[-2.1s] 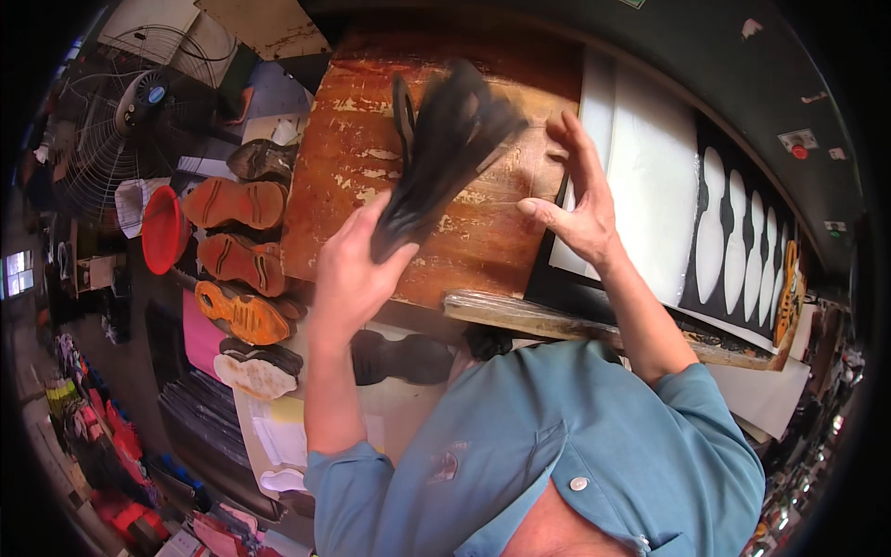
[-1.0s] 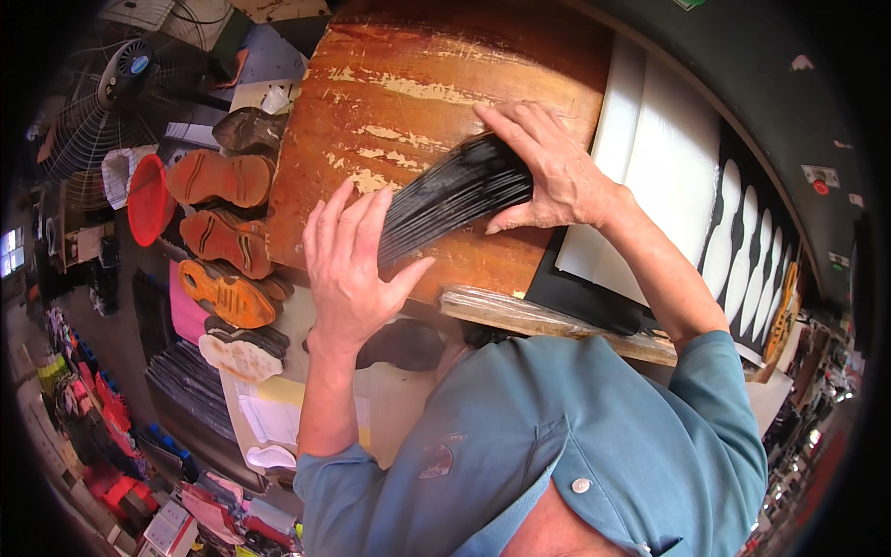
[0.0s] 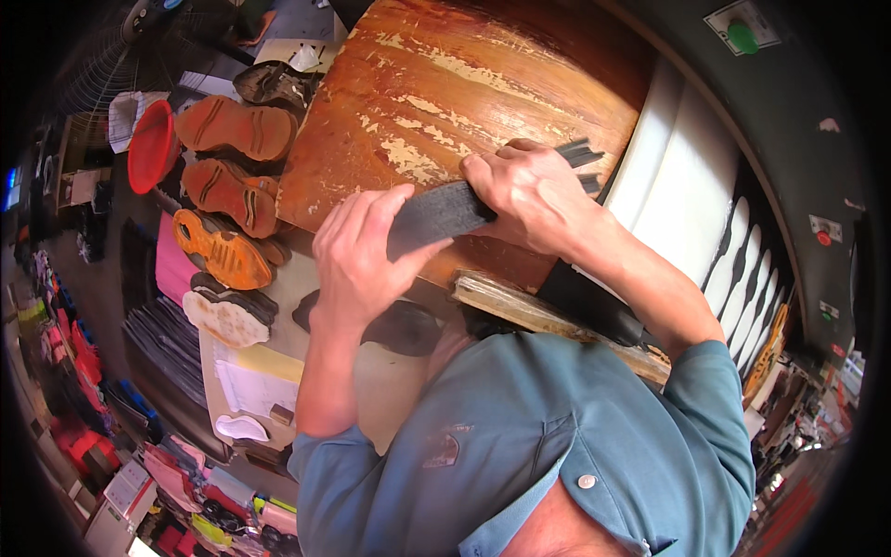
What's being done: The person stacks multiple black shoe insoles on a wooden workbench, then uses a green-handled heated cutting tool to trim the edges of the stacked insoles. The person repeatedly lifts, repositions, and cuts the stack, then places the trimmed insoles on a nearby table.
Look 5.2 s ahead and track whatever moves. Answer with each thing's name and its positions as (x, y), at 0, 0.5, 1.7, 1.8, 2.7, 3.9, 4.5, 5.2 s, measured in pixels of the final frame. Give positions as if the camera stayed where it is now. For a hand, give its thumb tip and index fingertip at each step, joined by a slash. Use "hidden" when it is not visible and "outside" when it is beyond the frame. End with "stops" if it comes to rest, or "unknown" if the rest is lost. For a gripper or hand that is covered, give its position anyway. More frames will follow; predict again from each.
stack of black insoles: (466, 205) (456, 210) (403, 433) (383, 447) (320, 486) stops
stack of black insoles: (387, 324) (387, 324) (387, 324) (387, 324) (387, 324) (371, 316) (352, 407) (423, 390)
left hand: (438, 240)/(410, 184) (449, 237)/(416, 188) (376, 431)/(373, 405) (355, 447)/(358, 422) (306, 468)/(304, 465) (337, 324)/(354, 307) (357, 430)/(354, 381) (428, 422)/(398, 359)
right hand: (477, 216)/(480, 176) (479, 223)/(473, 178) (460, 424)/(441, 389) (442, 432)/(429, 407) (352, 489)/(343, 464) (347, 313)/(369, 267) (365, 408)/(360, 369) (464, 407)/(447, 327)

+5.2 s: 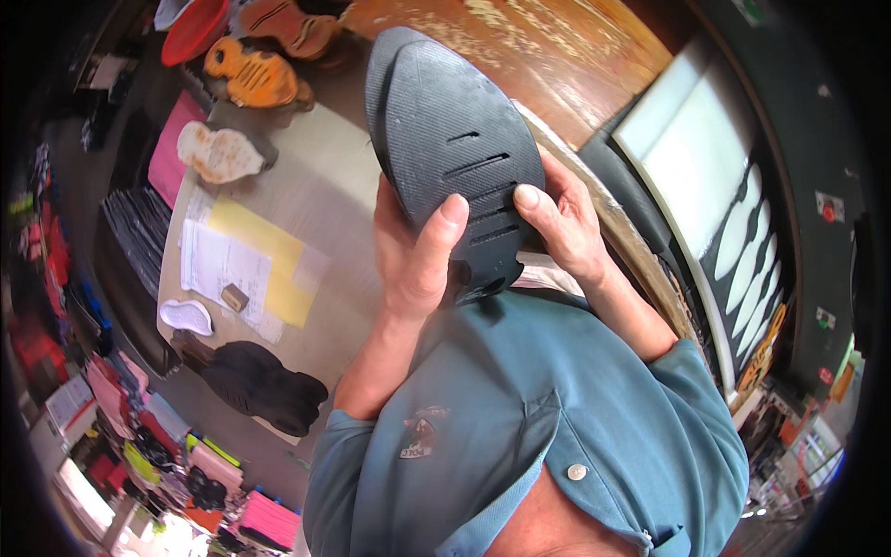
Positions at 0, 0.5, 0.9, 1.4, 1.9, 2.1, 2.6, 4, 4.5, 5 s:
stack of black insoles: (457, 167) (624, 44) (631, 104) (608, 103) (591, 101) (585, 96) hidden (580, 69) (558, 84) (558, 76)
left hand: (458, 197)/(430, 141) (605, 75)/(543, 30) (596, 116)/(582, 48) (587, 114)/(568, 42) (609, 112)/(595, 41) (585, 101)/(574, 33) unknown
right hand: (506, 196)/(491, 133) (607, 113)/(615, 69) (623, 101)/(661, 78) (616, 138)/(656, 105) (620, 152)/(659, 124) (621, 155)/(657, 128) (630, 160)/(664, 132) (806, 125)/(823, 116) unknown

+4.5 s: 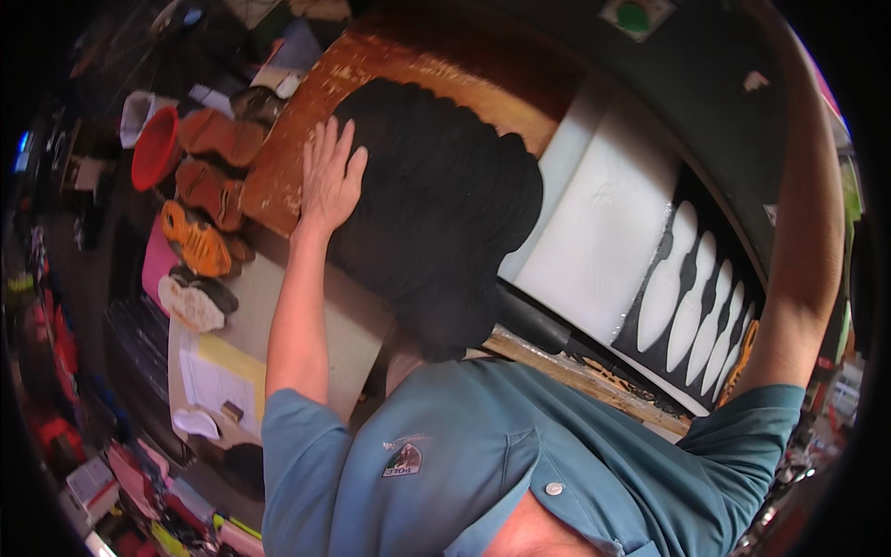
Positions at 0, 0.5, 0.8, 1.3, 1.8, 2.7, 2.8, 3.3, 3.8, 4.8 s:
green-handled air gun with hose: (688, 58) (601, 167) (554, 221) (534, 208) (508, 209) (515, 211) (531, 190) (515, 204) (540, 246) (569, 238)
left hand: (360, 153)/(346, 122) (330, 138)/(335, 114) (315, 136)/(330, 116) (347, 148)/(343, 118) (345, 149)/(333, 117) (352, 156)/(333, 119) (357, 156)/(337, 117) (362, 156)/(347, 115) (381, 164)/(355, 116) unknown
right hand: (742, 40)/(745, 26) (763, 82)/(760, 54) (571, 242)/(564, 220) (540, 227)/(551, 213) (521, 212)/(535, 203) (531, 220)/(540, 210) (535, 211)/(545, 202) (526, 220)/(539, 211) (552, 250)/(568, 241) (567, 255)/(582, 249)

